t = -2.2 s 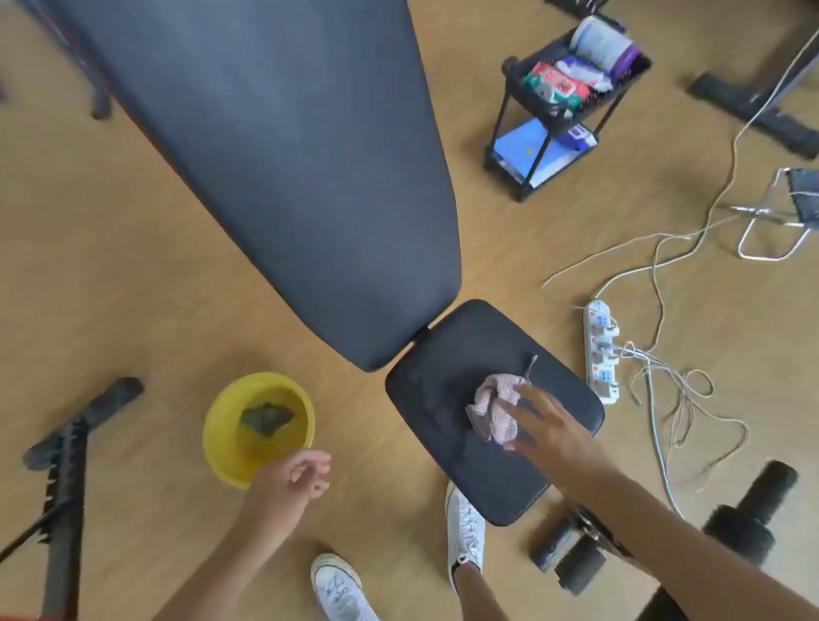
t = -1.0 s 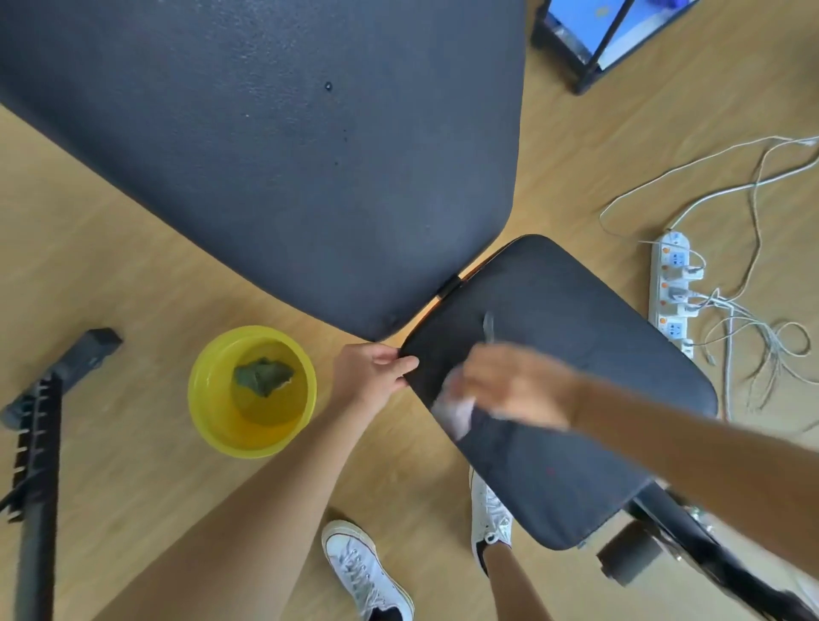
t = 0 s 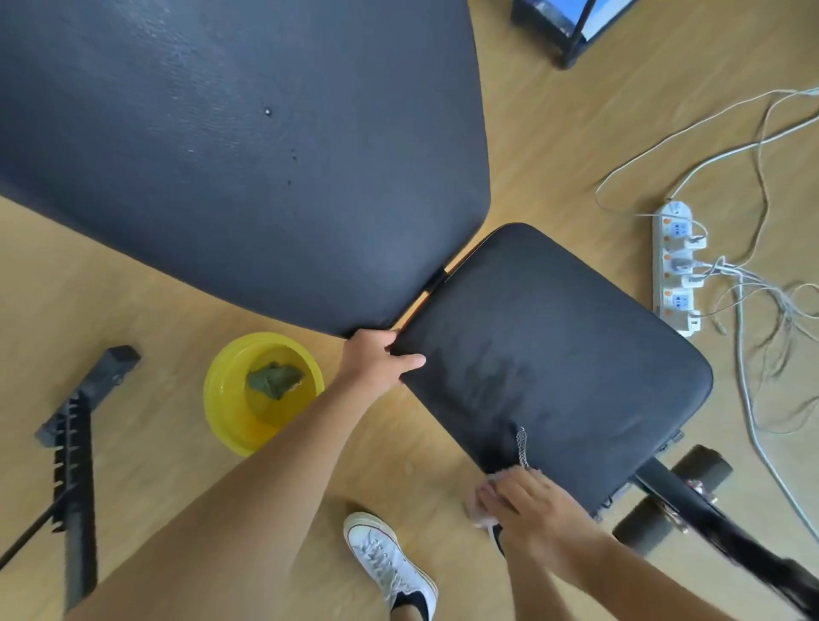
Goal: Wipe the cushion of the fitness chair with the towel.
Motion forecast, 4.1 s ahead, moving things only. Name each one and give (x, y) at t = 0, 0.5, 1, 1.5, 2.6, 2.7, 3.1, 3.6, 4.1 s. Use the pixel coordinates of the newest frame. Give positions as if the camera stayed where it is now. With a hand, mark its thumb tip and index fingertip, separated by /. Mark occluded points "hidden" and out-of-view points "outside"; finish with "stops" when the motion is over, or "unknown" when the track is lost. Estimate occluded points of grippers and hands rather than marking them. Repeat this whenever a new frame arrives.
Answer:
pinkish-grey towel: (491, 499) (631, 421) (551, 247) (572, 268) (573, 534) (538, 524) (427, 423) (412, 399) (508, 532)
left hand: (423, 358)/(395, 339) (424, 358)/(391, 331) (433, 364)/(403, 357) (433, 367)/(406, 364) (432, 365)/(415, 353) (432, 364)/(415, 353) (419, 341)/(406, 354) (402, 331)/(403, 358) (314, 511)/(315, 450)
right hand: (506, 481)/(492, 489) (662, 423)/(638, 427) (552, 253)/(583, 252) (574, 271)/(596, 278) (546, 505)/(559, 546) (521, 490)/(502, 480) (410, 404)/(398, 403) (411, 375)/(407, 383) (484, 519)/(483, 522)

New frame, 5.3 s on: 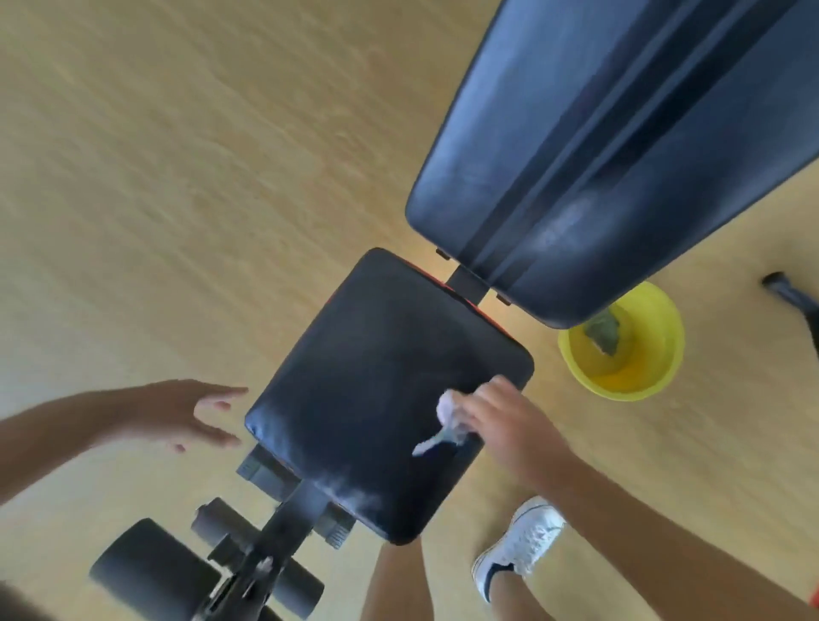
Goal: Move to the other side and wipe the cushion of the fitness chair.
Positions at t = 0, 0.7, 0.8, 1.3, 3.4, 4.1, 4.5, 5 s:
pinkish-grey towel: (450, 417) (336, 481) (397, 331) (311, 320) (447, 498) (278, 457) (275, 439) (355, 386)
left hand: (237, 448)/(252, 390) (260, 427)/(264, 394) (259, 427)/(265, 398) (263, 429)/(266, 395) (266, 422)/(262, 394) (256, 417)/(261, 397) stops
right hand: (475, 412)/(459, 412) (357, 445)/(360, 465) (405, 338)/(410, 341) (320, 353)/(311, 341) (443, 488)/(445, 512) (282, 436)/(282, 448) (277, 437)/(274, 442) unknown

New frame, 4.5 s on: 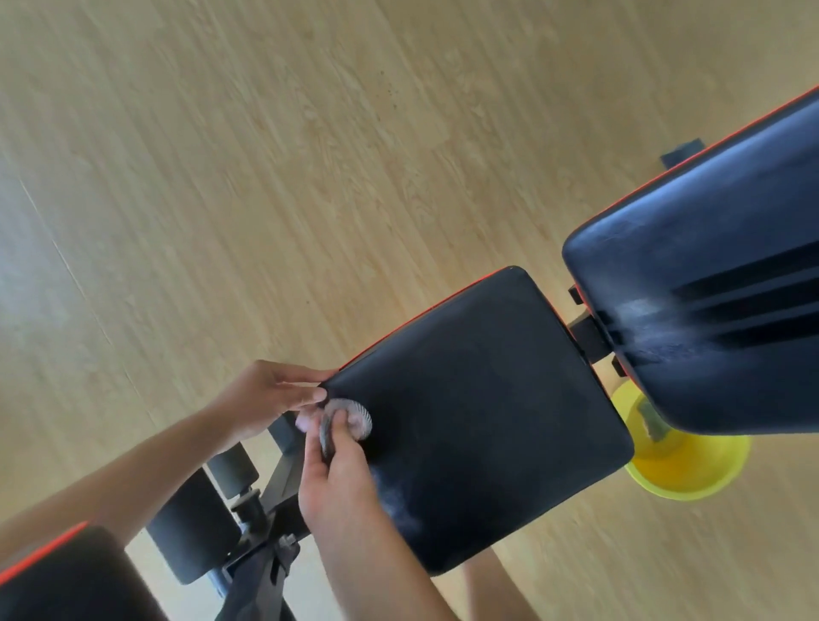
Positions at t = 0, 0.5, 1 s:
pinkish-grey towel: (337, 421) (442, 405) (562, 386)

